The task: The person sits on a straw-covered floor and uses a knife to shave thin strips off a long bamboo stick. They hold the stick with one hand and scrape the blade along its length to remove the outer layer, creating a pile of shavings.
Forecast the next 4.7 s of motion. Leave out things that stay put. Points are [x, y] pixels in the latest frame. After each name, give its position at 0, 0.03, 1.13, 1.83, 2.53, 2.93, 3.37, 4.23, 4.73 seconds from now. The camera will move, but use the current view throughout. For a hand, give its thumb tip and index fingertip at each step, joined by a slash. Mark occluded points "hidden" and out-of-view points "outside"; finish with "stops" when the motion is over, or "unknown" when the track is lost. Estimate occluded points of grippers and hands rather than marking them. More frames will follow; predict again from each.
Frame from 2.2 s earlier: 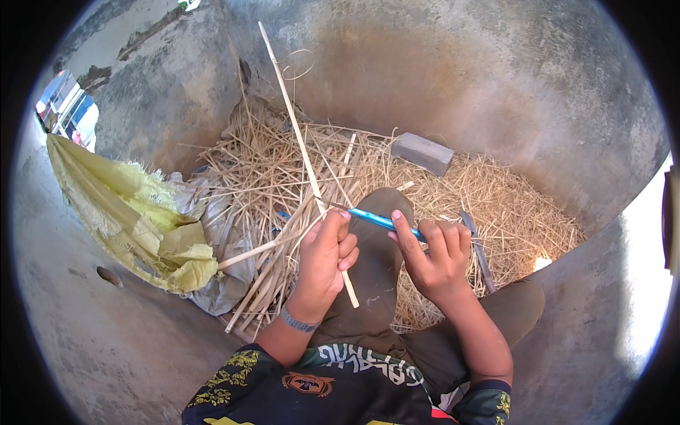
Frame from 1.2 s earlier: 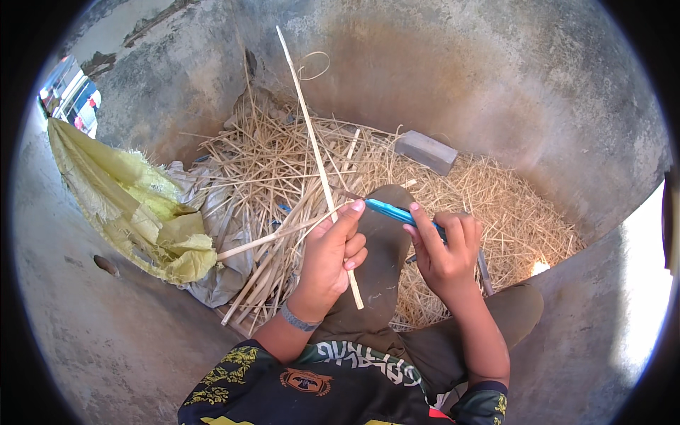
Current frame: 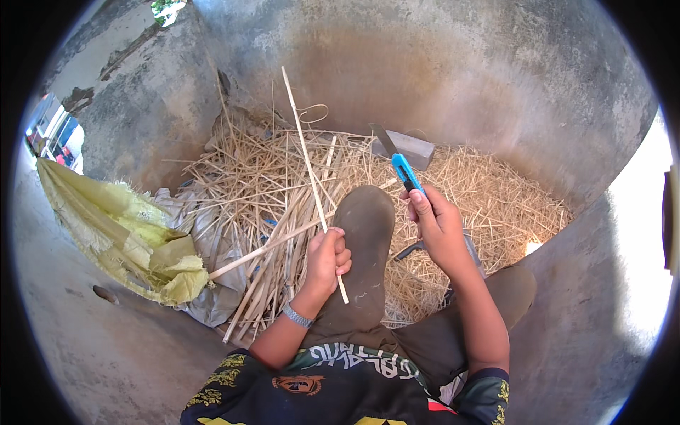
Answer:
long thin bamboo stick: [313, 184] [314, 183] [312, 149] [390, 151] [363, 160] [374, 139] [383, 137] [405, 147] [415, 146]
blue utility knife: [404, 171] [406, 170] [410, 168] [414, 190] [376, 227] [381, 210] [380, 217] [393, 205] [436, 162]
left hand: [340, 229]/[336, 237] [340, 230]/[337, 237] [351, 239]/[349, 241] [351, 228]/[356, 249] [350, 230]/[364, 242] [358, 238]/[362, 244] [365, 240]/[369, 249] [361, 244]/[364, 257] [365, 249]/[361, 259]
right hand: [413, 193]/[408, 210] [415, 192]/[410, 210] [421, 196]/[410, 178] [407, 204]/[411, 197] [385, 211]/[395, 224] [394, 194]/[403, 212] [393, 199]/[406, 214] [403, 201]/[407, 205] [434, 173]/[441, 180]

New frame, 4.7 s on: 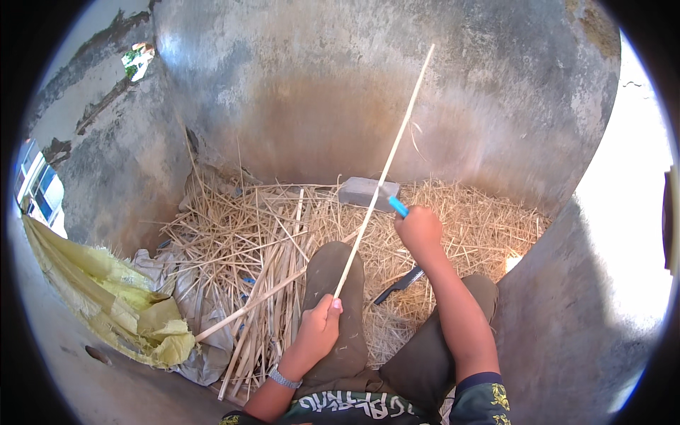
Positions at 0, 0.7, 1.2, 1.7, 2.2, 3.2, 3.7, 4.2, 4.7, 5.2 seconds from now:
long thin bamboo stick: [375, 197] [359, 205] [380, 222] [381, 247] [360, 233] [370, 241] [352, 238] [360, 245] [352, 244] [342, 244]
blue utility knife: [399, 207] [363, 245] [400, 208] [427, 193] [356, 249] [397, 197] [361, 267] [393, 209] [378, 213] [354, 253]
left hand: [339, 302]/[338, 312] [340, 301]/[336, 309] [346, 315]/[340, 318] [319, 353]/[314, 360] [324, 320]/[328, 339] [338, 327]/[339, 345] [331, 324]/[335, 342] [340, 326]/[339, 342] [323, 324]/[330, 342] [319, 323]/[323, 340]
right hand: [399, 218]/[407, 223] [373, 248]/[380, 250] [412, 220]/[414, 222] [430, 209]/[431, 211] [373, 254]/[377, 257] [407, 212]/[408, 213] [382, 266]/[386, 269] [407, 218]/[408, 220] [392, 224]/[394, 225] [375, 252]/[378, 253]

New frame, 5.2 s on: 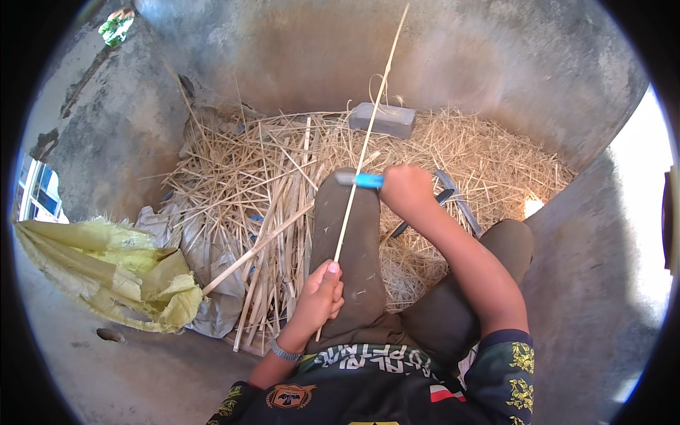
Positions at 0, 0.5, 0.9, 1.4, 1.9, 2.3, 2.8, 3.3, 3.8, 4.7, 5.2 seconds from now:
long thin bamboo stick: [358, 170] [365, 169] [363, 180] [377, 173] [363, 176] [371, 175] [387, 179] [373, 170] [371, 175] [368, 185] [385, 184]
blue utility knife: [371, 182] [384, 154] [386, 155] [402, 144] [382, 166] [397, 130] [422, 119] [383, 177] [405, 135] [388, 168] [420, 108]
left hand: [333, 263]/[339, 283] [334, 268]/[338, 291] [338, 269]/[341, 291] [339, 273]/[341, 295] [341, 267]/[345, 290] [347, 271]/[350, 294] [345, 281]/[345, 304] [338, 275]/[340, 294] unknown
right hand: [395, 180]/[398, 181] [399, 166]/[405, 168] [406, 163]/[409, 165] [415, 158]/[416, 160] [401, 170]/[404, 175] [415, 141]/[415, 145] [432, 135]/[433, 134] [407, 180]/[409, 180] [425, 148]/[425, 149] [406, 169]/[410, 173] [432, 122]/[432, 125]

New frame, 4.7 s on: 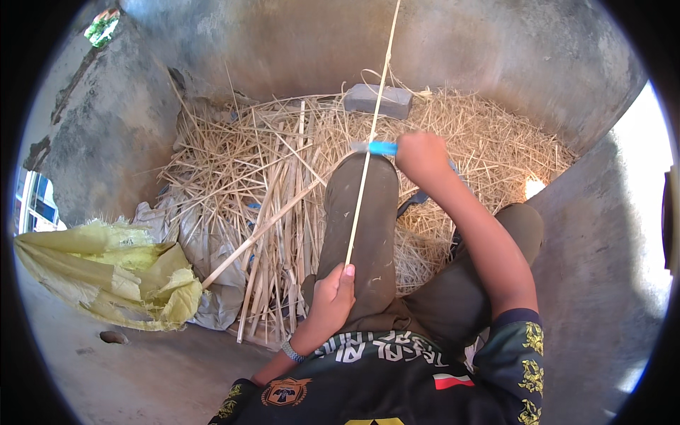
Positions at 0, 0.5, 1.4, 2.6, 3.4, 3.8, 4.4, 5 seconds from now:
long thin bamboo stick: [365, 167] [383, 165] [362, 167] [358, 156] [348, 155] [354, 158] [366, 148] [363, 155]
blue utility knife: [385, 149] [416, 87] [383, 134] [375, 160] [366, 135] [373, 138] [391, 94] [384, 114]
left hand: [350, 267]/[351, 287] [355, 272]/[350, 291] [343, 270]/[345, 291] [333, 259]/[335, 288] [336, 263]/[336, 292] [344, 261]/[343, 289] [347, 268]/[346, 293] [350, 271]/[350, 296]
right hand: [404, 149]/[408, 153] [429, 101]/[429, 104] [403, 140]/[405, 142] [394, 159]/[398, 159] [388, 137]/[391, 139] [392, 137]/[396, 141] [408, 107]/[410, 108] [403, 120]/[405, 122]

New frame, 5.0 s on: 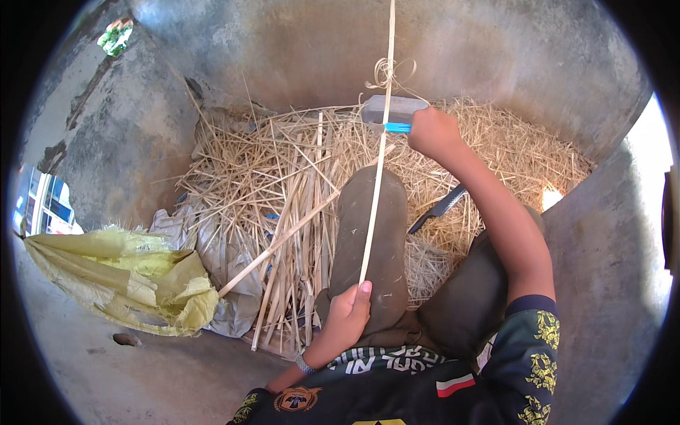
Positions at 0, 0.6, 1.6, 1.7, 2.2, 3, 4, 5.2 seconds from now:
long thin bamboo stick: [379, 170] [386, 164] [390, 168] [388, 167] [387, 168] [371, 168] [395, 179] [383, 163]
blue utility knife: [399, 127] [407, 128] [413, 117] [411, 121] [403, 170] [386, 193] [436, 132] [398, 193]
left hand: [366, 285]/[365, 310] [365, 284]/[364, 307] [358, 285]/[361, 310] [356, 284]/[361, 310] [361, 286]/[365, 308] [348, 278]/[357, 306] [361, 281]/[367, 311] [371, 225]/[373, 250]
right hand: [419, 133]/[421, 135] [424, 141]/[426, 141] [426, 131]/[429, 132] [423, 136]/[427, 137] [420, 176]/[425, 177] [409, 193]/[412, 193] [450, 143]/[454, 142] [417, 199]/[422, 197]

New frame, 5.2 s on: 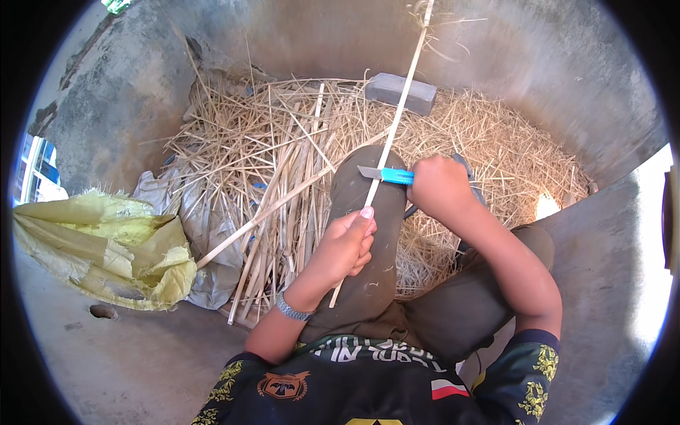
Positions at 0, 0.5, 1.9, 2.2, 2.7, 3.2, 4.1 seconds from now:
long thin bamboo stick: [389, 143] [394, 151] [384, 143] [377, 161] [375, 162] [370, 166] [395, 145]
blue utility knife: [398, 176] [425, 109] [395, 157] [397, 150] [403, 124] [390, 147] [397, 149]
left hand: [368, 208]/[367, 236] [369, 215]/[365, 242] [351, 233]/[350, 259] [347, 240]/[348, 265] [340, 251]/[343, 277] [342, 249]/[346, 272] [345, 242]/[341, 274]
right hand: [418, 186]/[423, 185] [437, 127]/[440, 128] [416, 166]/[424, 166] [416, 161]/[420, 161] [418, 144]/[421, 144] [413, 154]/[415, 157] [418, 159]/[425, 160]

